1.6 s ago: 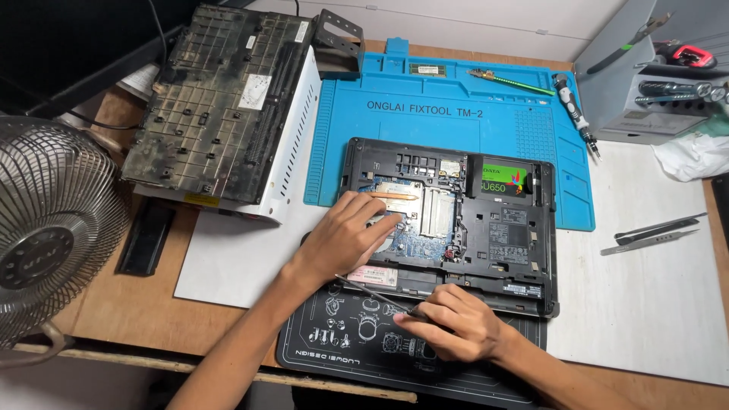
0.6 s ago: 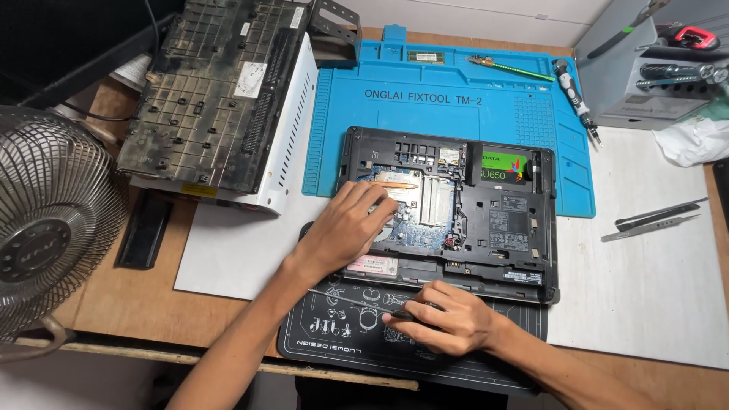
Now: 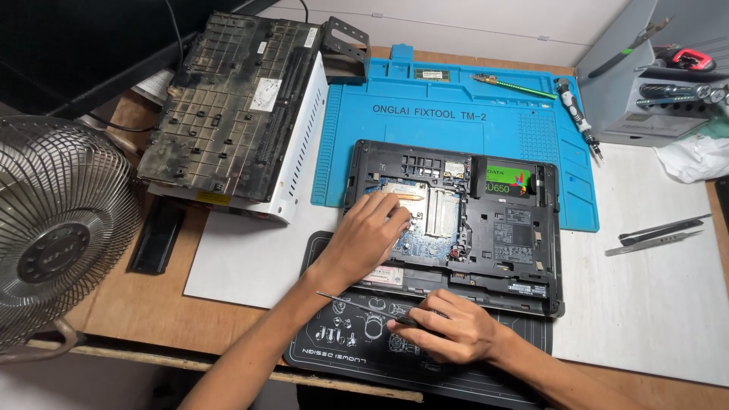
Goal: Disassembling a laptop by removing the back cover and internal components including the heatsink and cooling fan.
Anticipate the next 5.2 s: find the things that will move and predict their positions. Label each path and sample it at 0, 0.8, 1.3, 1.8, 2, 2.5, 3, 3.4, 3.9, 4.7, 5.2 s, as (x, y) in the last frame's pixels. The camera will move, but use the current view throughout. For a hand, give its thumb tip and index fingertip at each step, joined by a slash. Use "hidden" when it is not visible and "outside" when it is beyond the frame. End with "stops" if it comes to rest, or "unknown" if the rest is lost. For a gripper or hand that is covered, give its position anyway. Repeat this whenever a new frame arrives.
long black screwdriver with blue cap: (387, 317) (389, 314) (388, 315) (388, 316) (387, 316) (388, 317) (388, 316) (387, 318) (407, 293) (420, 270) (419, 271)
left hand: (403, 223)/(403, 220) (394, 221)/(403, 226) (396, 218)/(404, 225) (397, 217)/(403, 223) (388, 216)/(403, 224) (374, 221)/(402, 226) (380, 217)/(401, 224) (376, 219)/(400, 224) (374, 220)/(399, 225) (380, 222)/(399, 225) (383, 224)/(402, 218)
right hand: (404, 333)/(398, 324) (402, 330)/(399, 325) (408, 332)/(396, 323) (400, 331)/(400, 325) (407, 332)/(396, 323) (398, 333)/(401, 327) (410, 334)/(395, 323) (403, 331)/(395, 325) (424, 308)/(408, 300) (422, 299)/(410, 289) (422, 297)/(409, 289)

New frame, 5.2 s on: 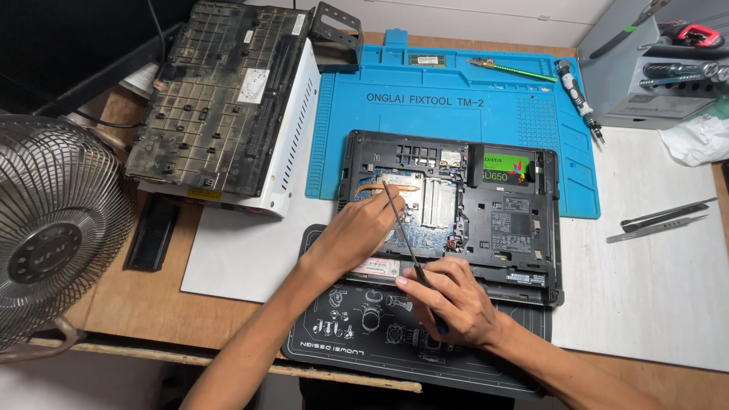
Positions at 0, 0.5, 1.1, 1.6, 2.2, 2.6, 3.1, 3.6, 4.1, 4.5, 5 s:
long black screwdriver with blue cap: (415, 263) (414, 262) (414, 262) (416, 261) (415, 263) (414, 264) (388, 309) (379, 335) (383, 307) stops
left hand: (379, 216)/(398, 209) (399, 212)/(398, 211) (397, 211)/(399, 204) (399, 219)/(405, 212) (397, 213)/(402, 210) (396, 216)/(395, 214) (400, 214)/(395, 211) (371, 198)/(392, 196) (352, 175)/(367, 175) (358, 173)/(362, 162) (358, 175)/(364, 165)
right hand: (418, 289)/(404, 281) (419, 290)/(404, 281) (419, 290)/(405, 281) (419, 290)/(404, 281) (419, 291)/(405, 283) (417, 291)/(404, 282) (421, 320)/(401, 315) (395, 321)/(397, 318) (390, 311)/(391, 302) (402, 217)/(404, 208) (400, 216)/(403, 215)

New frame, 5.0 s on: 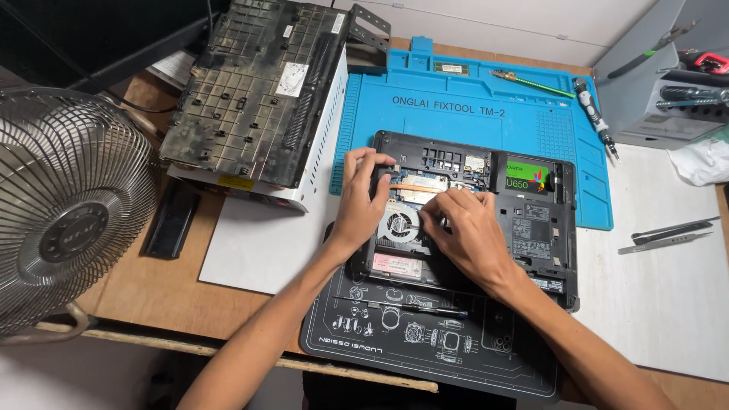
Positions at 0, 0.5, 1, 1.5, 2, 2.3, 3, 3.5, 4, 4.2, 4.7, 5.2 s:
small silver laptop cooling fan: (399, 223) (399, 223) (399, 223) (399, 223) (399, 223) (399, 223) (400, 225) (400, 225) (400, 222) (400, 220) (401, 207) (404, 213)
left hand: (386, 175)/(393, 167) (386, 175)/(394, 167) (386, 175)/(394, 169) (386, 175)/(394, 171) (385, 176)/(394, 173) (385, 176)/(394, 172) (385, 201)/(398, 206) (388, 204)/(399, 204) (399, 207)/(408, 208) (401, 203)/(410, 204) (396, 186)/(402, 186) (408, 194)/(410, 189)
right hand: (425, 218)/(428, 218) (427, 220)/(430, 220) (425, 215)/(429, 217) (426, 217)/(429, 219) (425, 216)/(428, 218) (422, 218)/(422, 218) (431, 219)/(419, 209) (427, 221)/(418, 214) (419, 222)/(415, 205) (420, 217)/(415, 200) (411, 234)/(419, 184) (408, 238)/(416, 190)

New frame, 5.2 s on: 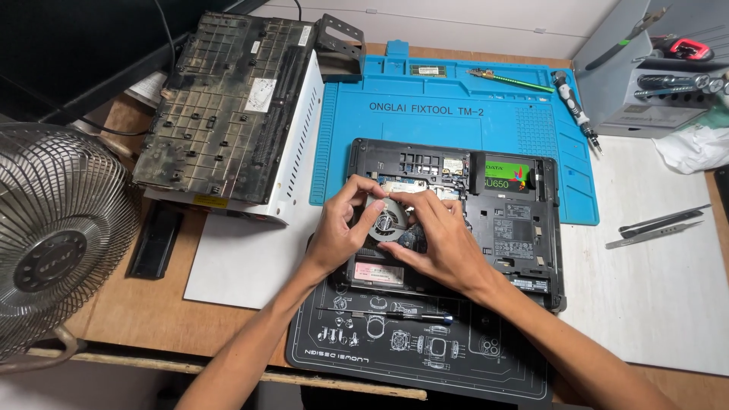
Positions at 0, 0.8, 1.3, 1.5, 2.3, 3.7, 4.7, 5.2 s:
small silver laptop cooling fan: (384, 220) (393, 208) (394, 208) (393, 208) (393, 207) (386, 210) (233, 262) (211, 248)
left hand: (381, 202)/(384, 197) (395, 219)/(393, 189) (402, 232)/(397, 188) (399, 232)/(395, 186) (394, 217)/(394, 184) (379, 229)/(377, 201) (222, 268)/(213, 254) (202, 266)/(195, 247)
right hand: (387, 246)/(391, 198) (394, 230)/(402, 191) (396, 229)/(401, 193) (396, 229)/(399, 193) (395, 226)/(399, 193) (387, 239)/(393, 191) (239, 292)/(250, 245) (226, 263)/(222, 238)

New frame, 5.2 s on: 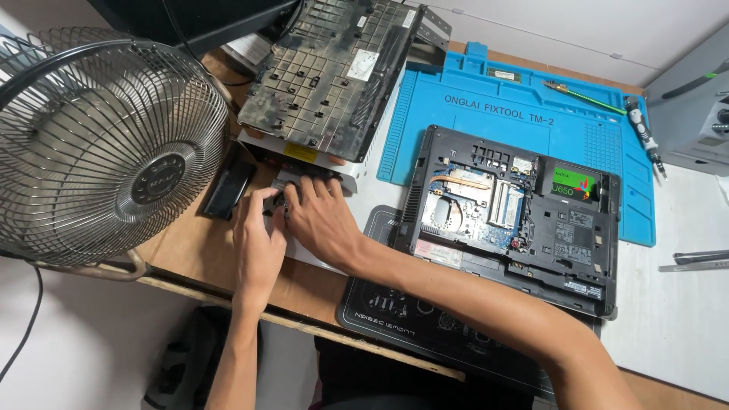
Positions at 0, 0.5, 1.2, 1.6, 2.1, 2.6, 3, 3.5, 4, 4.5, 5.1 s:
long black screwdriver with blue cap: (443, 290) (443, 290) (443, 290) (443, 290) (443, 290) (443, 290) (444, 290) (454, 307) (515, 279) (564, 288) (526, 266)
left hand: (281, 212)/(279, 193) (287, 210)/(283, 190) (319, 203)/(312, 189) (335, 209)/(335, 197) (414, 213)/(411, 239) (449, 186)/(464, 188) (437, 162)/(448, 163) stops
right hand: (292, 218)/(294, 193) (296, 224)/(291, 194) (359, 247)/(355, 208) (381, 238)/(378, 200) (482, 242)/(481, 224) (480, 288)/(465, 271) (456, 303)/(459, 286) (470, 310)/(470, 296) (525, 292)/(507, 283) (493, 338)/(502, 292) (481, 310)/(510, 283)

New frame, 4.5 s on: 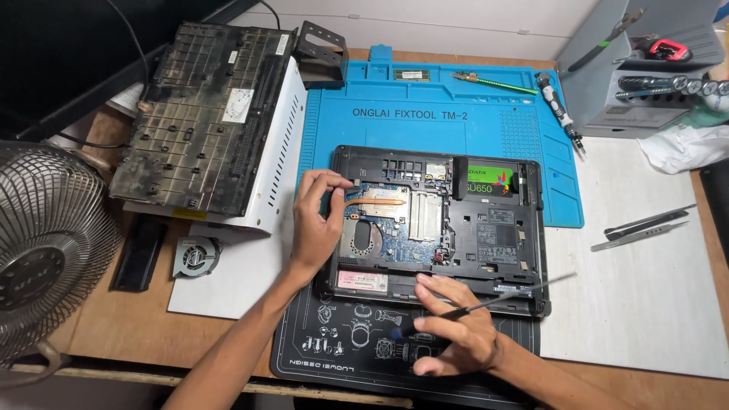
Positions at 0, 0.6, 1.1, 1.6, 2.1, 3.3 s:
long black screwdriver with blue cap: (478, 305) (439, 288) (435, 303) (415, 300) (409, 307) (421, 274)
left hand: (338, 190)/(350, 188) (337, 190)/(349, 189) (336, 190)/(348, 189) (334, 190)/(345, 189) (337, 191)/(344, 184) (347, 209)/(353, 169)
right hand: (414, 372)/(418, 320) (403, 342)/(422, 311) (430, 381)/(438, 344) (414, 361)/(412, 332) (420, 335)/(421, 325) (417, 286)/(411, 274)

